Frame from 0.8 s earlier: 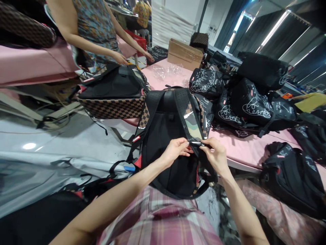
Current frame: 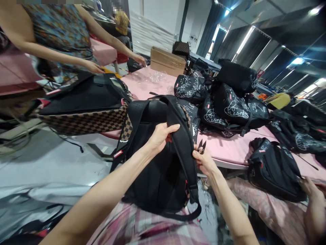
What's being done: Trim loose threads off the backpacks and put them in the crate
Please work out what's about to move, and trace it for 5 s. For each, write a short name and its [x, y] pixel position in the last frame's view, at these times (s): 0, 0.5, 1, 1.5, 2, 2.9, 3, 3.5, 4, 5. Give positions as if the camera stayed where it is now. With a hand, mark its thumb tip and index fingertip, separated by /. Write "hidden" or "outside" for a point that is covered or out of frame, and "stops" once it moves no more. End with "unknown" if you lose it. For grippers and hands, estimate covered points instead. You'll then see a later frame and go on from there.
black backpack with checkered sides and camo strap: [157, 155] [160, 156] [158, 158] [156, 159] [157, 157] [151, 159] [150, 159] [150, 160] [154, 161] [155, 157]
small thread snips: [202, 148] [201, 145] [201, 147] [200, 146] [198, 144] [182, 121] [181, 121] [191, 117] [178, 125] [190, 163]
left hand: [181, 126]/[175, 130] [182, 128]/[177, 130] [182, 128]/[177, 130] [181, 129]/[177, 130] [181, 129]/[177, 130] [178, 128]/[174, 131] [177, 128]/[173, 132] [174, 130]/[172, 128] [166, 132]/[167, 128] [160, 133]/[166, 131]
right hand: [192, 152]/[190, 149] [203, 147]/[202, 143] [202, 148]/[202, 145] [202, 148]/[201, 144] [200, 147]/[199, 145] [187, 123]/[183, 117] [188, 122]/[183, 117] [192, 120]/[192, 117] [181, 127]/[179, 123] [183, 164]/[183, 158]

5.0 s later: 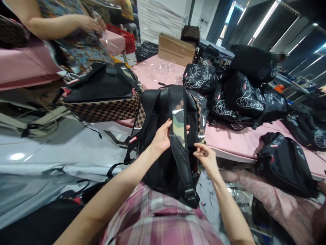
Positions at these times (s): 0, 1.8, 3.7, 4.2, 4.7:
black backpack with checkered sides and camo strap: [168, 143] [42, 24] hidden hidden hidden
small thread snips: [202, 151] hidden [186, 132] [224, 130] [257, 162]
left hand: [173, 121]/[178, 119] outside unknown

